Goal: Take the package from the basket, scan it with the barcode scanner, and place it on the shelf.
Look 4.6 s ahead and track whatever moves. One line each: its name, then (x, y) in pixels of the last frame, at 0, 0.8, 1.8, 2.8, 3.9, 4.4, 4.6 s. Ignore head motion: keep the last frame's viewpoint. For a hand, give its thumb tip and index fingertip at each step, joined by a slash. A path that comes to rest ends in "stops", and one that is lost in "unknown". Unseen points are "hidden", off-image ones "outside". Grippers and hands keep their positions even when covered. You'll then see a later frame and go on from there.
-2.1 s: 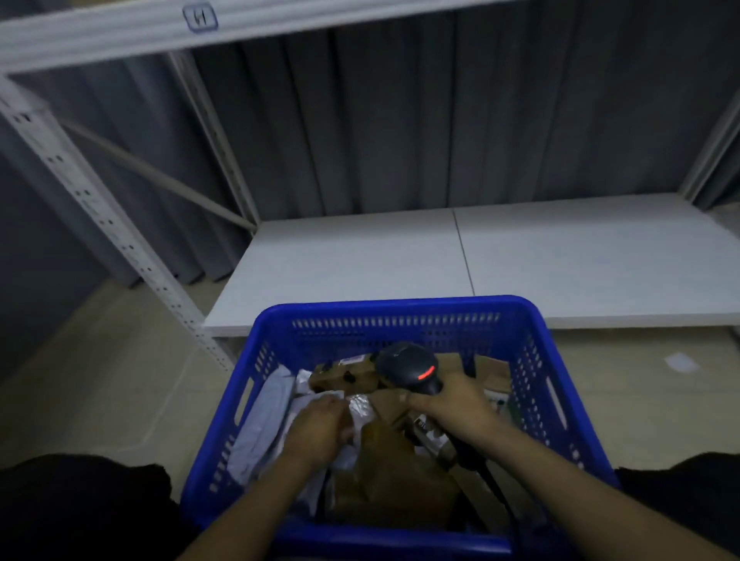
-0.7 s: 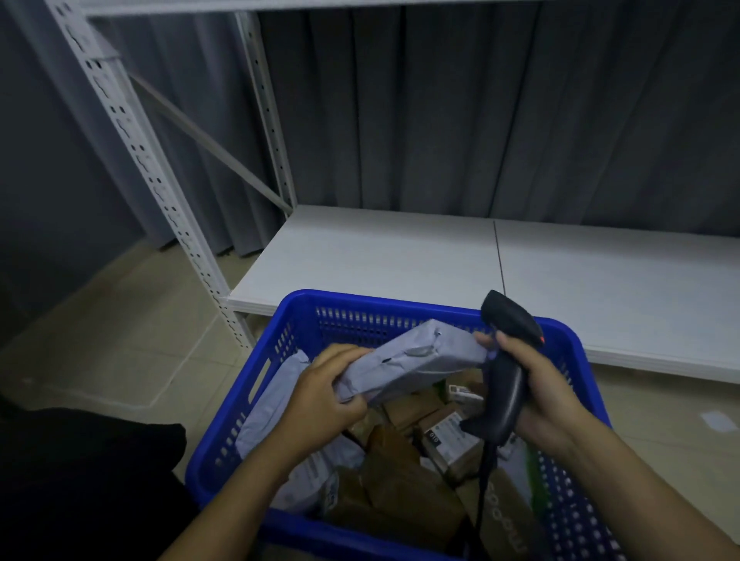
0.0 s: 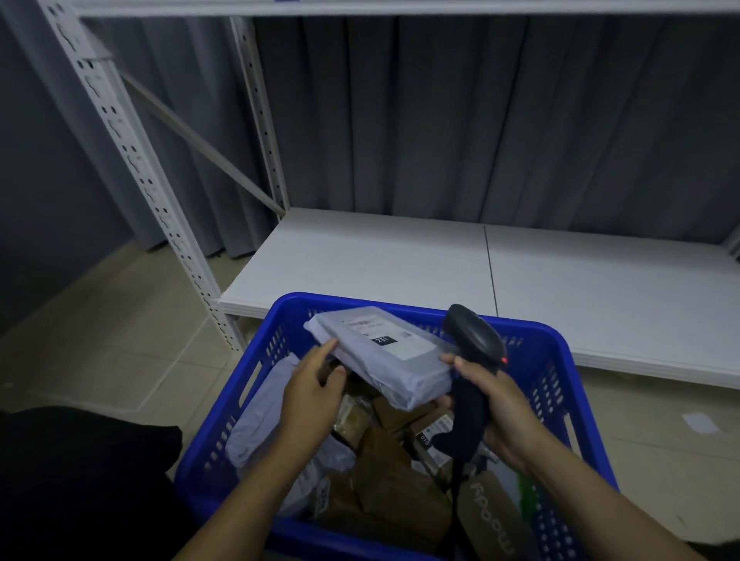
black barcode scanner: (472, 376) (468, 382) (522, 360) hidden outside outside (691, 328)
grey plastic mailer with 231 label: (382, 353) (337, 354) (416, 299) hidden outside outside outside
left hand: (345, 366)/(338, 334) (322, 401)/(301, 348) (370, 325)/(365, 285) outside outside (690, 125)/(699, 65) (542, 296)/(546, 253)
right hand: (453, 364)/(438, 359) (441, 375)/(445, 391) (487, 349)/(478, 342) unknown

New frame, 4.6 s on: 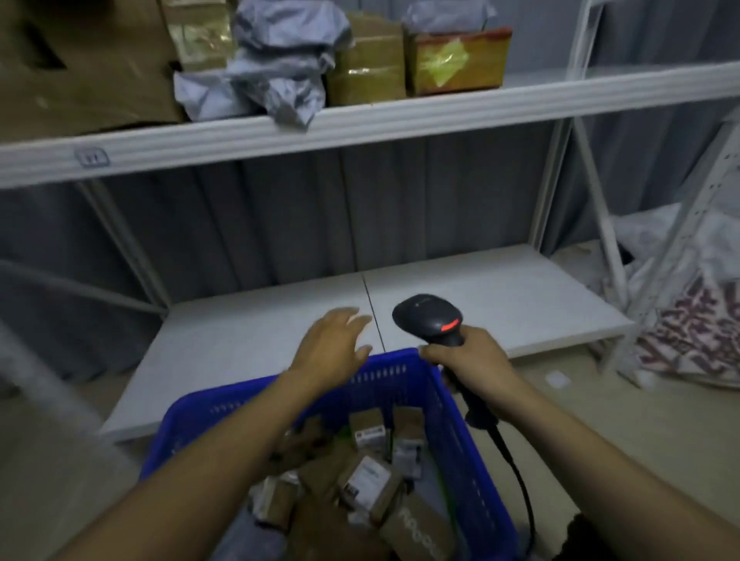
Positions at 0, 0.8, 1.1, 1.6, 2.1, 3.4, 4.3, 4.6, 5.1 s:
black barcode scanner: (445, 344) (480, 398) (471, 396) (433, 391) (414, 384) (414, 363) (708, 74) (724, 53) (668, 104)
small taped brown box marked 2-3: (408, 437) (409, 426) (401, 419) (377, 409) (327, 403) (333, 376) (571, 33) (594, 39) (559, 51)
left hand: (371, 343)/(368, 308) (430, 430)/(406, 425) (405, 414)/(379, 408) (367, 395)/(328, 375) (324, 418)/(260, 399) (311, 387)/(278, 363) (557, 96)/outside (582, 84)/(594, 23) (555, 99)/(567, 37)
right hand: (420, 351)/(430, 354) (460, 399)/(466, 403) (449, 395)/(457, 401) (412, 393)/(414, 391) (393, 386)/(399, 389) (389, 372)/(393, 371) (669, 53)/(664, 71) (693, 32)/(691, 52) (640, 90)/(645, 104)

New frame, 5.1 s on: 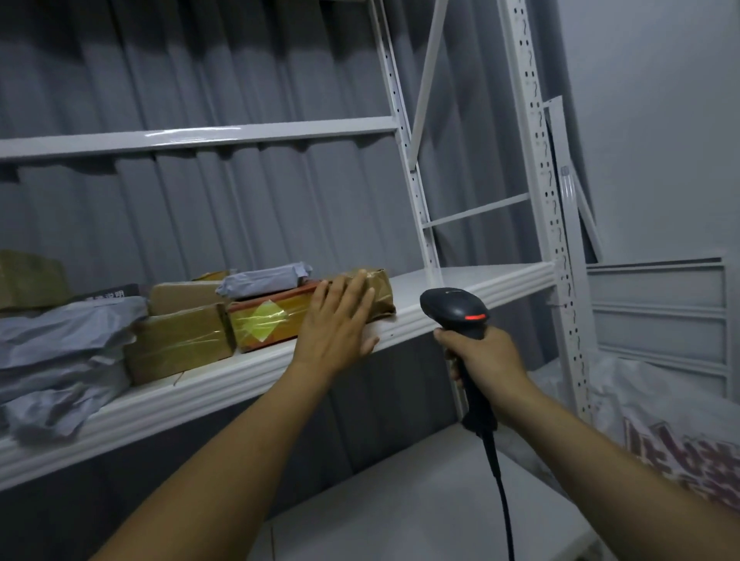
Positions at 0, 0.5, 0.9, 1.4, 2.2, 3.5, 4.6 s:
black barcode scanner: (465, 341) (443, 351) outside outside outside outside outside
small taped brown box marked 2-3: (368, 295) (351, 295) stops
left hand: (377, 336)/(369, 285) (379, 346)/(356, 300) (316, 550)/(303, 477) outside outside outside outside
right hand: (435, 331)/(446, 344) (413, 342)/(422, 353) outside outside outside outside outside

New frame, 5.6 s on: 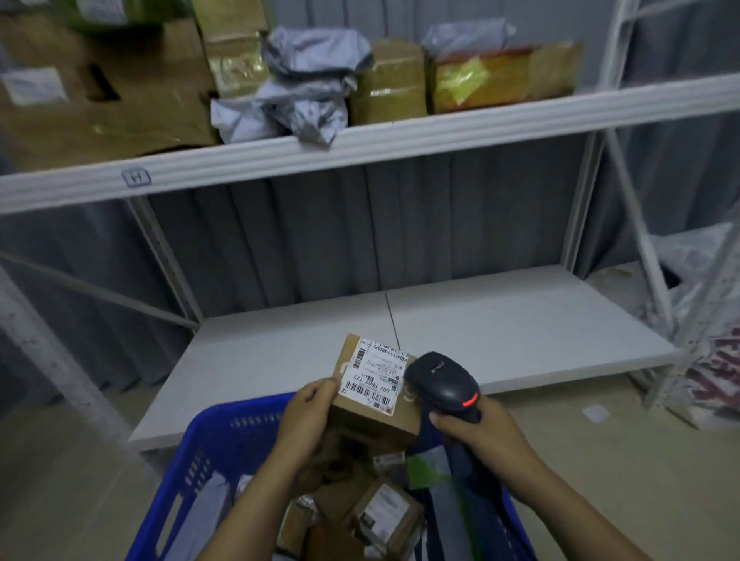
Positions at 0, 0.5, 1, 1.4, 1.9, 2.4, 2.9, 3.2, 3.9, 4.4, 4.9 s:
black barcode scanner: (454, 407) (661, 197) (717, 38) (700, 56) (729, 68) (707, 90) (697, 123) (622, 279) (483, 480) (465, 460) (453, 438)
brown patterned moody box: (378, 390) (551, 176) (615, 47) (608, 58) (623, 54) (590, 57) (563, 61) stops
brown box with 010 label: (387, 517) (387, 517) (387, 517) (387, 517) (387, 517) (387, 517) (387, 517) (387, 517) (393, 501) (401, 496) (392, 449)
left hand: (335, 375)/(344, 380) (539, 225)/(516, 137) (598, 71)/(585, 11) (569, 58)/(575, 14) (623, 53)/(604, 19) (603, 89)/(598, 34) (589, 117)/(568, 80) (533, 248)/(515, 218) (410, 529)/(388, 485) (426, 523)/(382, 466) (390, 472)/(367, 445)
right hand: (433, 422)/(435, 407) (607, 200)/(626, 182) (680, 23)/(688, 27) (668, 46)/(668, 44) (700, 51)/(693, 56) (673, 83)/(672, 94) (660, 117)/(664, 127) (583, 275)/(584, 283) (466, 491)/(471, 491) (446, 467)/(450, 469) (428, 433)/(427, 432)

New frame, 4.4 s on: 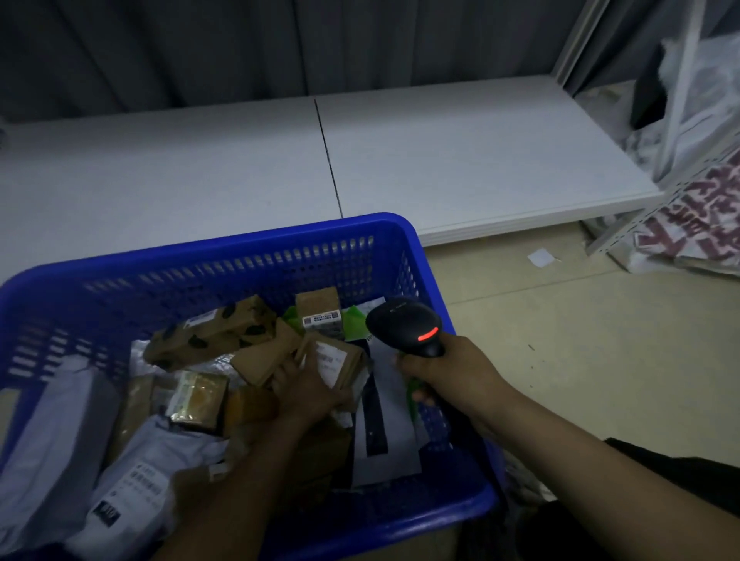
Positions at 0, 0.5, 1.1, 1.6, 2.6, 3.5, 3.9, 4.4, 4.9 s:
black barcode scanner: (421, 346) (414, 332) (361, 353) (356, 378) (693, 120) hidden hidden hidden hidden
brown box with 010 label: (332, 367) (308, 368) (168, 374) (162, 377) (524, 62) hidden outside outside outside
left hand: (361, 392)/(308, 334) (312, 373)/(277, 333) (183, 399)/(83, 372) (184, 405)/(73, 386) (543, 195)/outside unknown
right hand: (394, 356)/(399, 356) (374, 327)/(372, 321) (317, 364)/(323, 364) (323, 399)/(329, 396) (657, 84)/(640, 61) unknown

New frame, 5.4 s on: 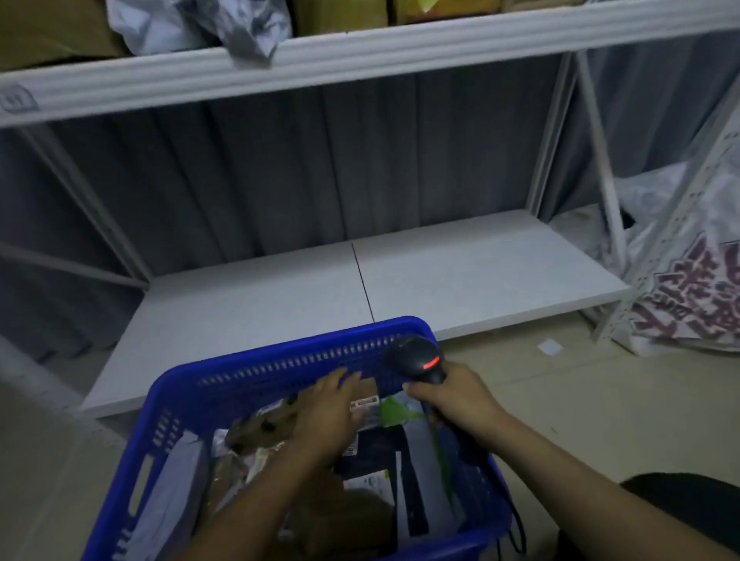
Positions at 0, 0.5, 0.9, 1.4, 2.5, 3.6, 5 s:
black barcode scanner: (424, 372) (416, 359) (419, 369) (408, 365) (385, 390) (476, 287) outside
small brown box marked 4-3: (364, 400) (363, 396) (364, 405) (362, 383) (266, 409) (408, 266) outside
left hand: (367, 402)/(357, 366) (365, 403)/(359, 381) (366, 423)/(353, 389) (342, 390)/(325, 370) (283, 432)/(245, 423) (411, 277)/(385, 253) outside
right hand: (405, 388)/(417, 389) (397, 367)/(407, 371) (401, 376)/(408, 380) (385, 371)/(391, 373) (361, 400)/(374, 410) (451, 284)/(446, 267) outside

